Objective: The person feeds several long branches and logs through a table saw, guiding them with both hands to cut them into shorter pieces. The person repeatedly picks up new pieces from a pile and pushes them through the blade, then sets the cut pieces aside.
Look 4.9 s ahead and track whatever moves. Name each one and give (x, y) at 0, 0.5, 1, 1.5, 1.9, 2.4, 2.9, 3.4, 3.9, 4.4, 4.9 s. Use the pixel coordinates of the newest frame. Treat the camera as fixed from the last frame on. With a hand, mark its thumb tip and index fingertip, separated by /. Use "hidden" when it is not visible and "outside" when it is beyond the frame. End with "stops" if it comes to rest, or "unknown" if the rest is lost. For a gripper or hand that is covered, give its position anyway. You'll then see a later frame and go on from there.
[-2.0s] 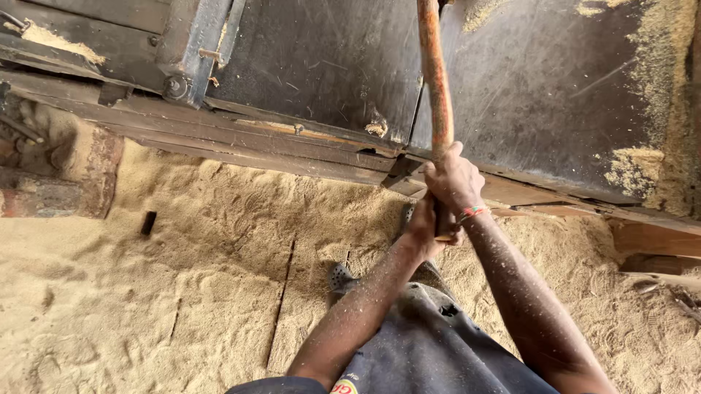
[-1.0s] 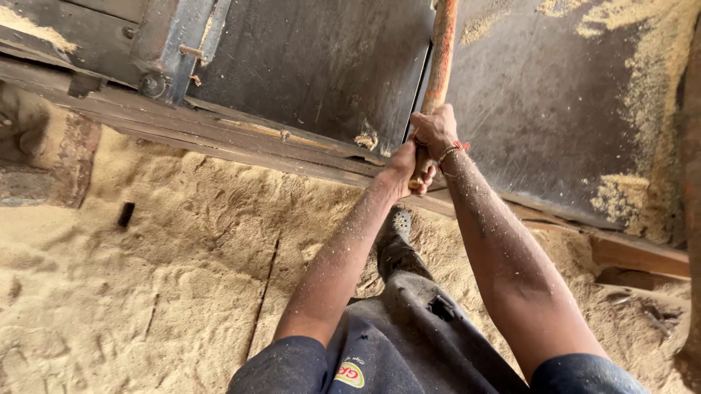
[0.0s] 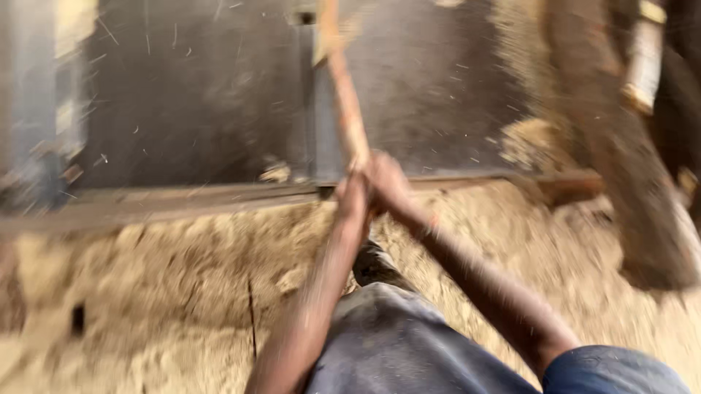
thin reddish branch: (344, 93) (347, 37) outside hidden hidden hidden hidden hidden hidden hidden hidden
thick curved grey log with orange knots: (613, 137) (613, 137) (613, 137) (652, 172) (616, 158) (406, 189) (327, 233) (350, 217) (370, 238) (285, 273) (262, 258)
left hand: (352, 156)/(367, 159) (355, 112)/(380, 115) (355, 224)/(357, 228) (410, 241)/(402, 233) (537, 232)/(524, 247) (396, 244)/(406, 234) (304, 354)/(290, 301) (355, 356)/(336, 326) (392, 342)/(387, 330) outside/(285, 374) (241, 373)/(257, 355)
right hand: (360, 165)/(358, 156) (486, 236)/(477, 233) outside/(690, 311) (698, 286)/(677, 276) (636, 316)/(658, 314) (407, 340)/(438, 294) (323, 359)/(323, 328) (367, 343)/(372, 329) (400, 356)/(419, 312) outside/(326, 370) outside/(294, 357)

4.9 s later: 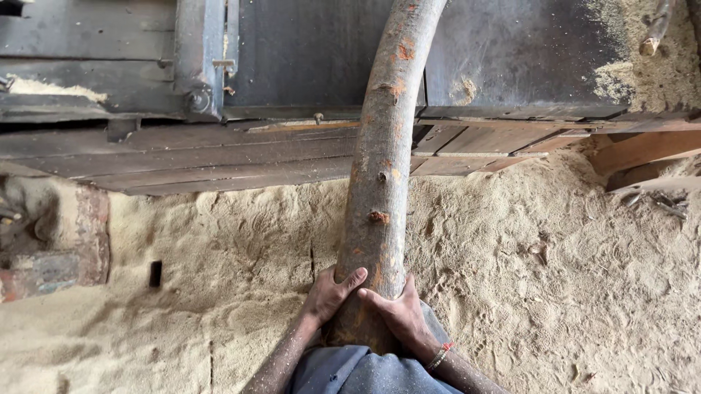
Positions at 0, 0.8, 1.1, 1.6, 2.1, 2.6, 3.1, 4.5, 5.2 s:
thick curved grey log with orange knots: (381, 170) (376, 130) (377, 110) (388, 101) (425, 155) (449, 174) (433, 144) (420, 76) (419, 64)
left hand: (360, 273)/(358, 276) (357, 210)/(353, 214) (360, 185)/(354, 204) (394, 168)/(386, 176) (461, 250)/(450, 253) (475, 286)/(451, 278) (451, 235)/(434, 235) (425, 152)/(405, 162) (429, 144)/(398, 131)
right hand: (364, 293)/(394, 277) (364, 229)/(389, 221) (371, 195)/(396, 191) (406, 178)/(411, 165) (472, 265)/(472, 243) (475, 304)/(497, 261) (456, 258)/(482, 205) (436, 154)/(461, 119) (448, 157)/(460, 106)

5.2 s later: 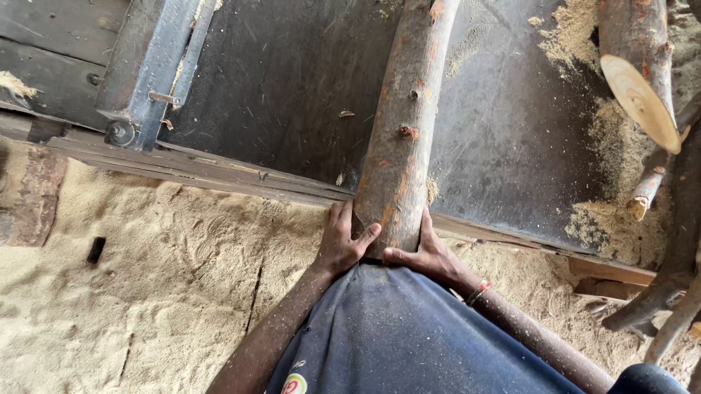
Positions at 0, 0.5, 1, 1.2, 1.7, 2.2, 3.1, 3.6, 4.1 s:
thick curved grey log with orange knots: (404, 129) (410, 106) (417, 79) (418, 78) (420, 77) (425, 53) (424, 12) hidden hidden
brown half log with a sawn-off knot: hidden hidden hidden hidden hidden hidden hidden (509, 72) (486, 154)
left hand: (378, 229)/(356, 200) (368, 170)/(363, 165) (369, 121)/(372, 118) (371, 116)/(374, 112) (376, 108)/(377, 104) (384, 60)/(386, 56) (357, 114)/(360, 102) (360, 116)/(359, 105) (467, 257)/(439, 214)
right hand: (387, 256)/(423, 197) (396, 208)/(423, 161) (425, 125)/(420, 127) (427, 117)/(417, 126) (433, 105)/(423, 116) (439, 57)/(425, 79) outside/(442, 3) (495, 121)/(521, 122) (449, 218)/(493, 202)

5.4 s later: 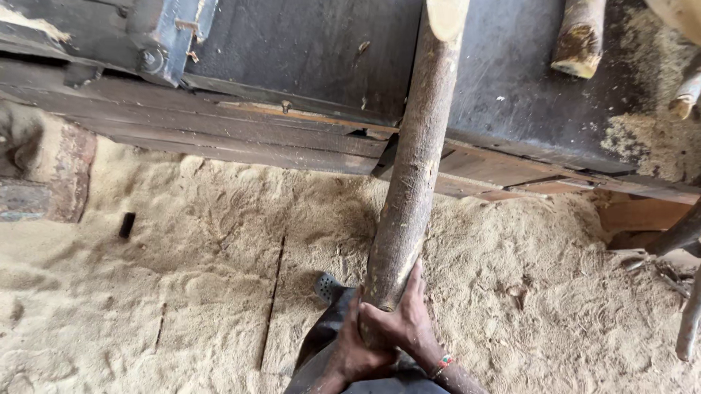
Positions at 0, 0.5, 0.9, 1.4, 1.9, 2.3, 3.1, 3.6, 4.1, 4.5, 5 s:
brown half log with a sawn-off knot: (417, 164) (411, 152) (416, 118) (420, 79) (424, 63) (422, 65) (429, 5) outside hidden hidden hidden
half log with orange and yellow spots: (580, 36) (580, 36) (580, 36) (580, 36) (580, 36) (580, 36) (580, 36) (581, 23) (500, 62) (404, 138) (403, 116)
left hand: (390, 353)/(361, 287) (393, 344)/(363, 283) (408, 304)/(372, 241) (417, 242)/(372, 193) (424, 190)/(380, 147) (425, 161)/(384, 127) (433, 44)/(401, 39) (415, 72)/(396, 51) (440, 156)/(416, 138) (373, 280)/(354, 246) (372, 233)/(354, 215)
right hand: (366, 309)/(427, 263) (362, 309)/(420, 259) (365, 263)/(386, 217) (376, 214)/(372, 202) (387, 156)/(385, 148) (397, 119)/(397, 112) (445, 26)/(438, 27) (555, 41)/(603, 23) (448, 147)/(500, 129) (356, 301)/(399, 246) (356, 268)/(408, 211)

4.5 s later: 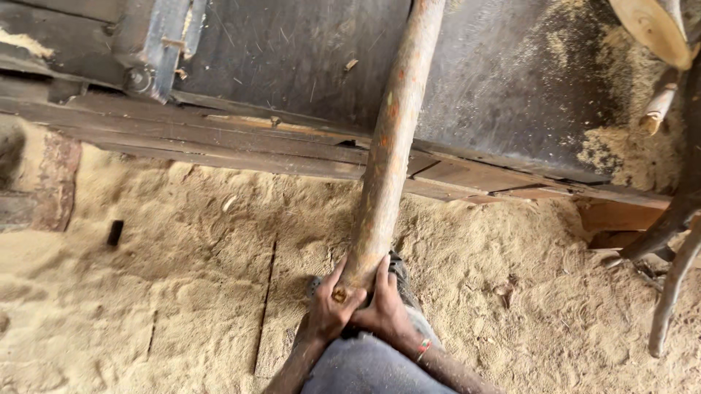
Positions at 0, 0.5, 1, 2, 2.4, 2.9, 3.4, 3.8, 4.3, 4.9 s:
half log with orange and yellow spots: (392, 148) (390, 124) (394, 97) (399, 44) (400, 20) outside outside (401, 76) (411, 83) (410, 49)
left hand: (363, 290)/(345, 256) (361, 243)/(344, 225) (369, 195)/(352, 182) (374, 103)/(366, 101) (380, 53)/(371, 49) outside outside (395, 157)/(379, 146) (405, 180)/(389, 159) (401, 140)/(386, 129)
right hand: (347, 309)/(388, 254) (346, 278)/(396, 221) (355, 223)/(393, 179) (367, 133)/(402, 101) (369, 81)/(399, 77) (382, 64)/(390, 60) (401, 113)/(402, 104) (404, 151)/(420, 137) (415, 181)/(428, 168) (417, 140)/(423, 134)

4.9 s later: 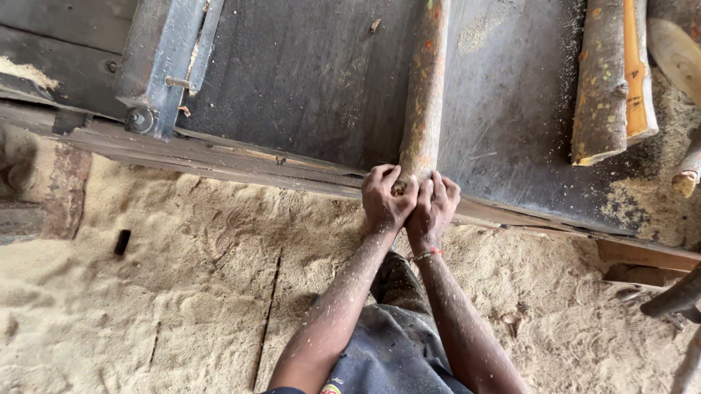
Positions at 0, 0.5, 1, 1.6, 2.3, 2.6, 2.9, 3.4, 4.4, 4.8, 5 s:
half log with orange and yellow spots: (425, 98) (429, 69) (446, 31) (455, 28) (455, 28) hidden hidden hidden hidden hidden hidden
narrow split log with grey bark: (601, 82) (601, 82) (601, 82) (601, 73) (430, 154) (403, 190) (387, 188) (400, 153) (423, 71) (429, 36) (425, 38)
left hand: (412, 179)/(395, 165) (412, 142)/(397, 133) (414, 82)/(405, 91) (389, 134)/(387, 142) (385, 265)/(376, 232) (347, 315)/(341, 285) (333, 322)/(333, 293) (361, 267)/(352, 242) (396, 101)/(392, 105) (391, 39)/(388, 52) (377, 69)/(374, 76)
right hand: (428, 180)/(434, 172) (431, 144)/(435, 138) (440, 101)/(442, 91) (570, 125)/(636, 92) (387, 279)/(405, 245) (371, 293)/(387, 277) (351, 294)/(380, 268) (380, 242)/(406, 221) (411, 165)/(422, 134) (419, 114)/(427, 79) (503, 103)/(526, 72)

